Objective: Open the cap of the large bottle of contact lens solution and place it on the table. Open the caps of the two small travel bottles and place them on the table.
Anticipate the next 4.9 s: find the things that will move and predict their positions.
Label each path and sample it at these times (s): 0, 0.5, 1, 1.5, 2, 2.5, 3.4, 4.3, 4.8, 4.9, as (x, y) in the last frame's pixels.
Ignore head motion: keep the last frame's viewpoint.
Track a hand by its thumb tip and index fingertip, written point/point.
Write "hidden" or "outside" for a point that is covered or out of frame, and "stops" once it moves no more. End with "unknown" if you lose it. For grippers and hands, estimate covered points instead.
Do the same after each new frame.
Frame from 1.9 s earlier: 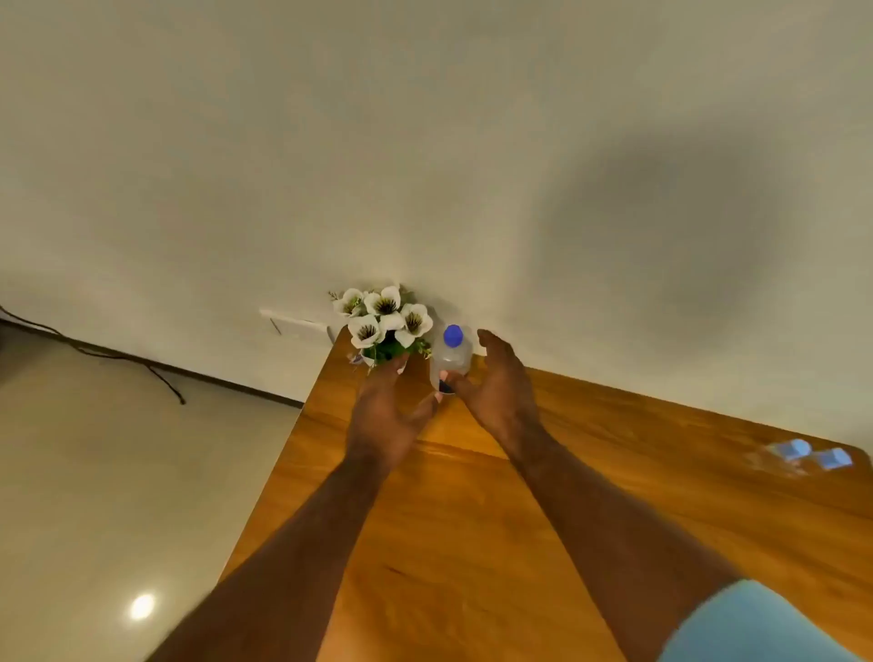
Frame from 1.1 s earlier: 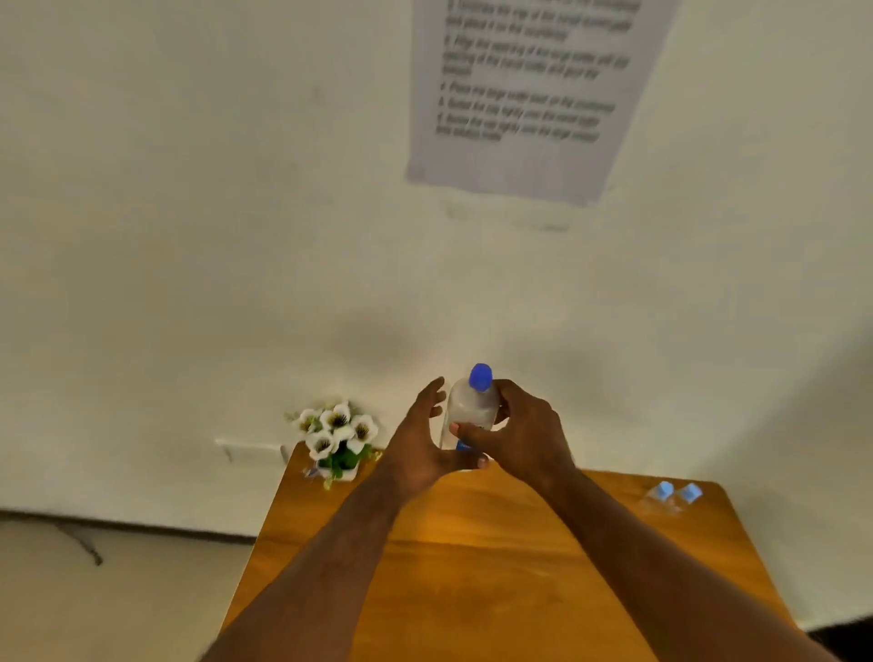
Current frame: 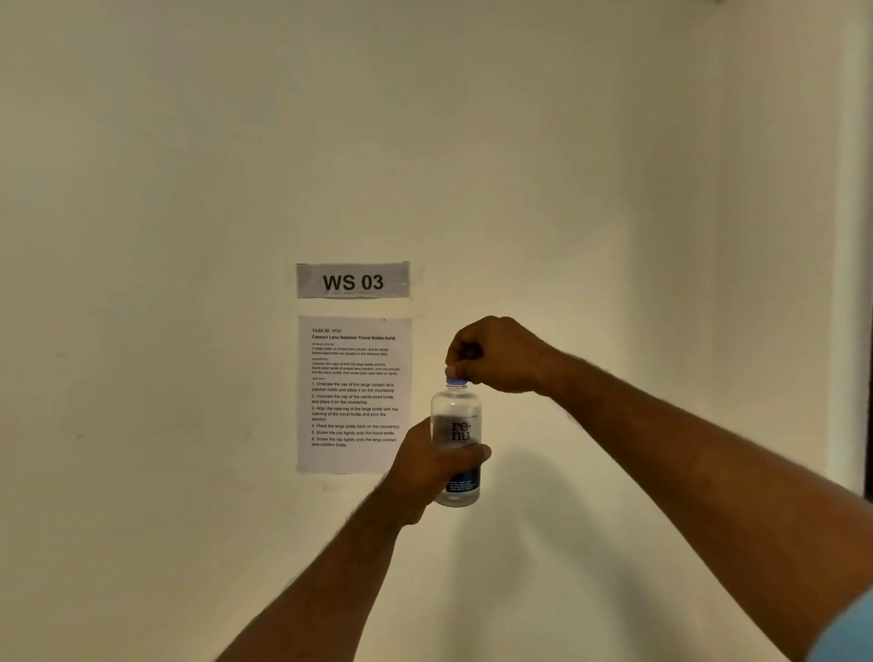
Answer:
large clear contact lens solution bottle: (456, 448) (451, 450) (451, 455) (441, 468) (352, 578) outside outside stops
dark blue bottle cap: (457, 375) (451, 378) (451, 382) (443, 397) (412, 498) outside outside stops
left hand: (487, 454)/(468, 426) (483, 457)/(464, 427) (481, 459)/(460, 428) (470, 476)/(454, 444) (381, 593)/(371, 544) outside outside outside outside outside
right hand: (449, 374)/(454, 367) (437, 378)/(444, 372) (439, 382)/(435, 373) (436, 395)/(424, 390) (413, 500)/(408, 486) outside outside outside outside outside

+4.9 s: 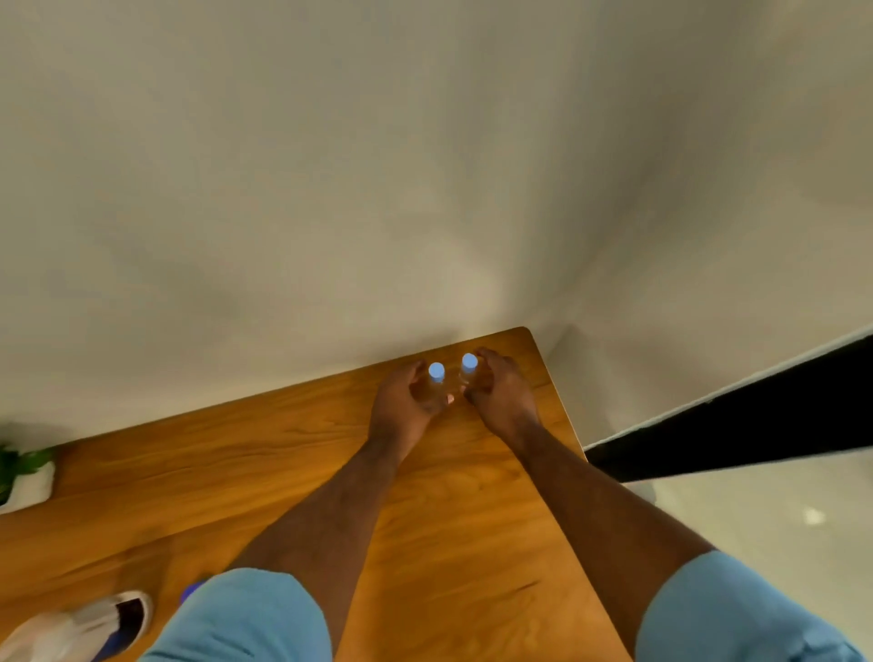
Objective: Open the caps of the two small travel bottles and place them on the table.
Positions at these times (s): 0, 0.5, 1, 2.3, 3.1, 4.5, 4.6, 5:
small clear travel bottle: (435, 388) (382, 451) (283, 634) hidden hidden hidden hidden hidden
small light blue cap: (436, 370) (381, 434) (276, 621) hidden hidden hidden hidden hidden
small clear travel bottle: (467, 378) (431, 433) (347, 611) hidden hidden hidden hidden (334, 633)
small light blue cap: (469, 362) (433, 417) (340, 603) hidden hidden hidden hidden (322, 643)
left hand: (453, 396)/(426, 364) (400, 452)/(378, 427) (298, 639)/(278, 606) unknown
right hand: (466, 388)/(478, 351) (424, 439)/(433, 410) (338, 630)/(343, 582) unknown

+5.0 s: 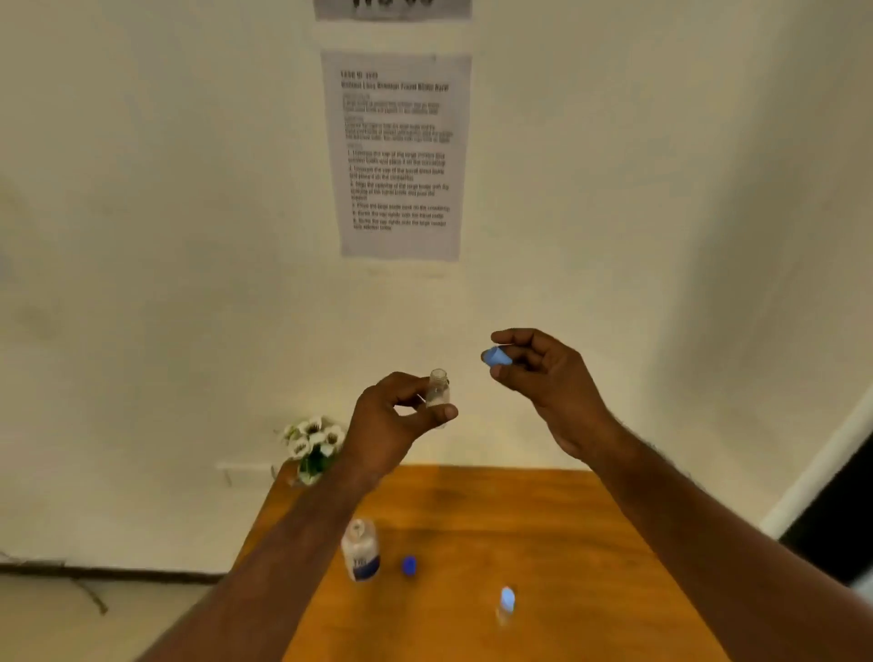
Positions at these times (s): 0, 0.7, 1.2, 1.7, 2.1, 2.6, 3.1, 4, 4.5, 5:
small clear travel bottle: (438, 393) (403, 618) (399, 628) stops
small light blue cap: (496, 356) (434, 619) (429, 631) stops
small clear travel bottle: (505, 614) (505, 614) (505, 614) (505, 614) (505, 614) (503, 591) (510, 331) (491, 204) (490, 196) (491, 204)
small light blue cap: (507, 598) (507, 598) (507, 598) (507, 598) (507, 598) (505, 572) (520, 294) (495, 145) (495, 131) (498, 136)
left hand: (452, 410)/(439, 392) (411, 636)/(407, 609) (407, 635)/(402, 610) (470, 622)/(453, 563) (521, 630)/(507, 581) (514, 594)/(501, 573) (520, 338)/(513, 331) (509, 193)/(513, 188) (509, 185)/(511, 176) (508, 195)/(505, 192)
right hand: (495, 373)/(497, 345) (433, 630)/(432, 617) (435, 636)/(430, 619) outside/(484, 627) (545, 650)/(554, 623) (547, 594)/(555, 577) (500, 302)/(514, 293) (492, 143)/(489, 130) (493, 125)/(496, 97) (492, 134)/(502, 113)

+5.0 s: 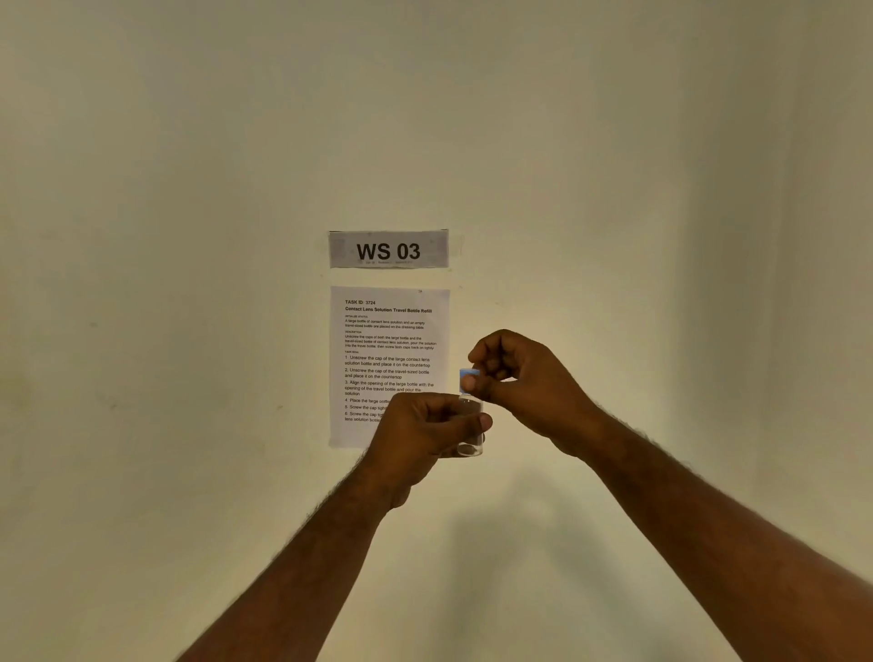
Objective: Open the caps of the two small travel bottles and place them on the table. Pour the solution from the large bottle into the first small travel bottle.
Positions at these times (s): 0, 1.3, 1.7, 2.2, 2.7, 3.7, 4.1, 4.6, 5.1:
large clear contact lens solution bottle: outside outside outside outside outside outside outside (512, 574) (550, 500)
small clear travel bottle: outside outside outside outside outside outside outside (446, 586) (486, 534)
small clear travel bottle: (468, 426) outside outside outside outside outside outside hidden hidden
small light blue cap: (469, 379) outside outside outside hidden hidden hidden hidden hidden
left hand: (482, 420)/(480, 415) outside outside outside outside outside outside (462, 594)/(453, 565) (504, 537)/(492, 505)
right hand: (465, 375)/(472, 358) outside outside outside outside outside outside (483, 609)/(501, 537) (524, 555)/(527, 464)

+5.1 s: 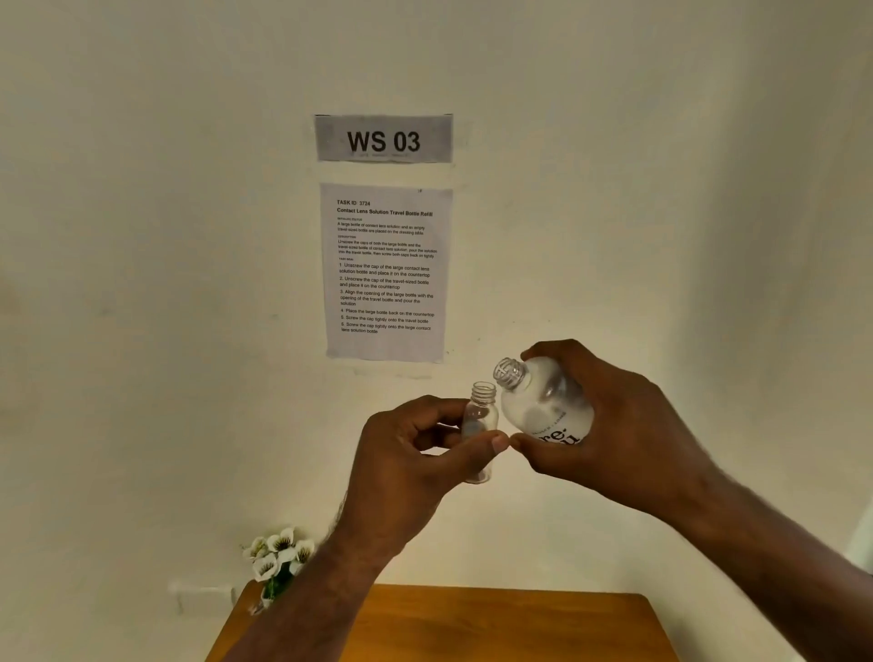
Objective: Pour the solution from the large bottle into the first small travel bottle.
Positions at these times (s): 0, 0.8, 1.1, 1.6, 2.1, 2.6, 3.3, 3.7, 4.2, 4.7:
large clear contact lens solution bottle: (548, 403) (544, 428) (540, 435) (540, 436) (541, 439) stops
small clear travel bottle: (479, 433) (470, 485) (469, 498) (467, 503) (467, 509) (464, 514) (460, 514) stops
left hand: (497, 434)/(487, 405) (486, 488)/(480, 455) (482, 499)/(479, 467) (482, 504)/(479, 476) (484, 511)/(480, 481) (479, 517)/(475, 487) (474, 516)/(471, 484) (476, 520)/(473, 487) (480, 523)/(478, 486) (473, 524)/(470, 485)
right hand: (517, 453)/(526, 365) (536, 486)/(511, 389) (539, 488)/(506, 392) (543, 483)/(504, 395) (547, 484)/(504, 394) (546, 484)/(502, 397) (539, 483)/(498, 398) (543, 486)/(499, 399) (546, 490)/(502, 397) (541, 483)/(497, 393)

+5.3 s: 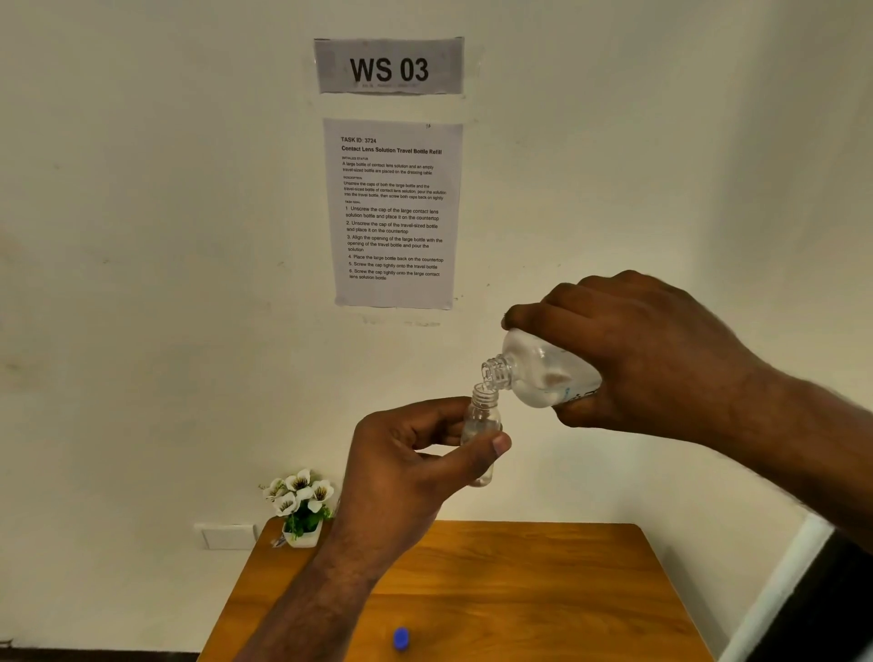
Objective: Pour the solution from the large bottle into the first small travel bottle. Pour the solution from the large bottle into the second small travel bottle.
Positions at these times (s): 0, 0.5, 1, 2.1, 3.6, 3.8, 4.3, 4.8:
large clear contact lens solution bottle: (551, 369) (547, 368) (545, 369) (507, 497) (465, 600) (490, 593) (562, 607) (558, 577)
small clear travel bottle: (480, 434) (478, 435) (475, 436) (426, 515) outside stops
small clear travel bottle: hidden hidden hidden outside outside outside outside (496, 612)
left hand: (497, 436)/(492, 406) (495, 437)/(490, 408) (491, 435)/(488, 407) (433, 523)/(432, 489) outside/(395, 633) outside/(436, 624) outside (506, 624)/(498, 597)
right hand: (557, 405)/(518, 319) (554, 406)/(512, 319) (553, 406)/(509, 320) (475, 520)/(493, 443) (448, 617)/(477, 564) (472, 610)/(503, 556) (550, 625)/(567, 572) (547, 594)/(562, 542)

